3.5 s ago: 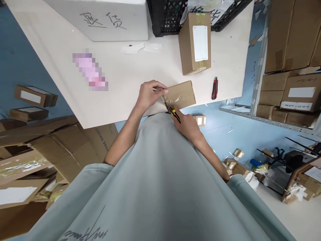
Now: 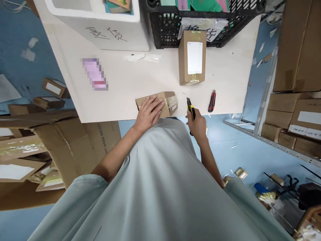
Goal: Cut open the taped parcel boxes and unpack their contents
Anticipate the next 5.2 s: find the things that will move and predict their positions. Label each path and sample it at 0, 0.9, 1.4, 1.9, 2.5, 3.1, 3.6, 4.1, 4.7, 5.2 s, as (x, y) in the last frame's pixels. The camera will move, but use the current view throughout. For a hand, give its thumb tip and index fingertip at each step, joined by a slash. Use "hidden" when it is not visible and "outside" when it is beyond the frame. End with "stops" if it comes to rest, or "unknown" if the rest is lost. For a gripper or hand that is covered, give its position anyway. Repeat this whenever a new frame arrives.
taped cardboard parcel box: (157, 106) (151, 102) (151, 103) (150, 106) (151, 102) (153, 105) (159, 104) (165, 100) (164, 103) (144, 123)
yellow and black utility knife: (191, 110) (192, 104) (193, 102) (195, 104) stops
translucent white wrapping sleeve: hidden hidden hidden (158, 100) (158, 100) (158, 100) (158, 100) (157, 94) (164, 99) (157, 94)
left hand: (161, 111)/(165, 103) (140, 102)/(137, 98) (139, 105)/(137, 103) (143, 103)/(144, 109) (149, 115)/(144, 98) (149, 116)/(144, 103) (147, 108)/(148, 101) (170, 98)/(173, 98) (154, 100)/(159, 101) (150, 99)/(156, 98)

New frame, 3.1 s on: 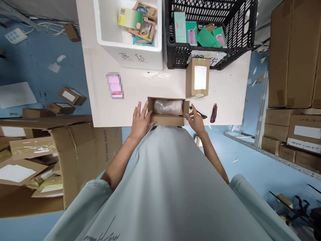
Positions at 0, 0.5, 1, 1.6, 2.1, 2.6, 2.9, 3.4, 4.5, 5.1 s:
taped cardboard parcel box: (168, 112) (170, 112) (172, 109) (172, 110) (166, 119) stops
orange illustrated product packet: hidden hidden hidden hidden (169, 108) (176, 100) (184, 91) (177, 82) (172, 86) (174, 95)
translucent white wrapping sleeve: (168, 107) (168, 107) (167, 105) (173, 108) (170, 104) (168, 112) (169, 114) (165, 119) stops
left hand: (160, 123)/(156, 111) (158, 116)/(159, 110) (178, 108)/(180, 108) (165, 109)/(168, 110) (164, 108)/(168, 107) (158, 104)/(160, 105) (164, 108)/(167, 102) (166, 95)/(164, 98) (163, 93)/(160, 84) (150, 92)/(141, 88)
right hand: (186, 113)/(190, 104) (190, 112)/(191, 107) (189, 112)/(190, 106) (189, 113)/(189, 107) (173, 114)/(171, 113) (186, 102)/(184, 104) (212, 92)/(206, 93) (208, 68)/(204, 68) (186, 90)/(184, 85) (187, 93)/(183, 93)

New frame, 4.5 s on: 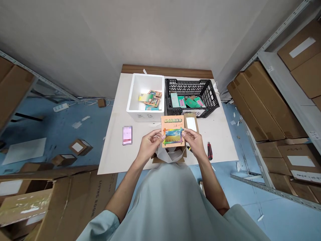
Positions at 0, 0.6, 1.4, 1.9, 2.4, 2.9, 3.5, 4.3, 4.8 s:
taped cardboard parcel box: (170, 156) (170, 156) (170, 156) (170, 156) (170, 156) (168, 150) (166, 149) (172, 155) (222, 196)
orange illustrated product packet: (173, 131) (175, 137) (173, 136) (171, 146) (154, 99) (156, 101) stops
left hand: (168, 137)/(165, 131) (161, 136)/(155, 135) (166, 133)/(163, 139) (161, 144)/(161, 145) (132, 109)/(128, 101) (165, 155)/(169, 142) (168, 151)/(169, 147) (154, 147)/(158, 148) (208, 175)/(205, 174)
right hand: (182, 133)/(180, 130) (182, 135)/(180, 135) (182, 132)/(181, 136) (178, 143)/(174, 142) (164, 110)/(165, 96) (189, 146)/(191, 143) (177, 155)/(183, 144) (192, 163)/(191, 158) (243, 223)/(233, 209)

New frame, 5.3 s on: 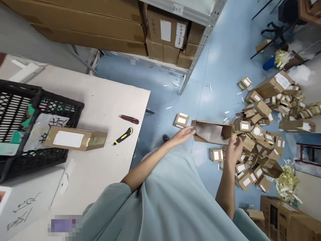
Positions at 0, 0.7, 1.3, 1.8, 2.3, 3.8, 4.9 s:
cardboard parcel box with white label: (75, 139) (75, 139) (77, 139) (105, 174) (100, 178) (101, 176) (104, 173)
left hand: (195, 131)/(195, 127) (120, 151)/(126, 145) (57, 227)/(73, 207) (103, 199)/(95, 192) (100, 196)/(105, 190) (94, 199)/(97, 194) (104, 196)/(105, 191)
right hand: (232, 136)/(231, 134) (135, 132)/(139, 121) (89, 153)/(88, 134) (120, 163)/(105, 154) (109, 165)/(109, 160) (102, 161)/(110, 156) (109, 162)/(115, 155)

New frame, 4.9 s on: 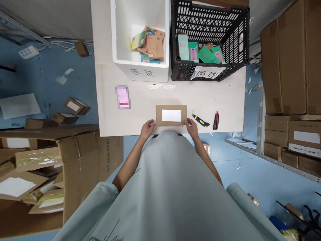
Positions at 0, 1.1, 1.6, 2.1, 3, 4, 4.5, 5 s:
cardboard parcel box with white label: (171, 115) (176, 114) (164, 113) (162, 113) (176, 118) stops
yellow and black utility knife: (202, 121) (202, 121) (202, 121) (202, 121) (199, 119) (188, 114) (170, 119) (170, 119)
left hand: (155, 123)/(154, 119) (167, 128)/(165, 122) (151, 128)/(153, 124) (150, 126)/(151, 124) (160, 121)/(158, 116) (163, 120)/(163, 115) stops
right hand: (184, 120)/(185, 119) (190, 119)/(190, 120) (177, 122)/(177, 122) (177, 124)/(177, 121) (197, 121)/(196, 116) (186, 116)/(186, 111) (171, 121)/(169, 115) (171, 121)/(169, 115)

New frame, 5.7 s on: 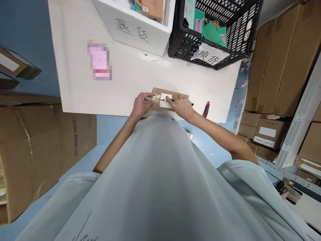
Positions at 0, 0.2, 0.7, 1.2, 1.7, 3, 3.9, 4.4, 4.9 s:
cardboard parcel box with white label: (170, 100) (171, 101) (172, 101) (165, 101) (163, 101) (178, 100) stops
yellow and black utility knife: (170, 100) (181, 103) (193, 105) (207, 111) (187, 106) (174, 106) (173, 106) (169, 104) (170, 118)
left hand: (154, 101)/(154, 95) (153, 102)/(154, 96) (158, 99)/(156, 96) (152, 96)/(148, 94) (141, 93)/(139, 92) (171, 91)/(168, 90) (171, 92)/(169, 90) (168, 92)/(168, 90) (166, 91)/(166, 90)
right hand: (175, 103)/(167, 97) (188, 106)/(179, 100) (198, 109)/(190, 103) (205, 112)/(202, 110) (183, 103)/(183, 105) (172, 109)/(173, 100) (171, 108)/(172, 99) (168, 108)/(170, 99) (173, 125)/(172, 114)

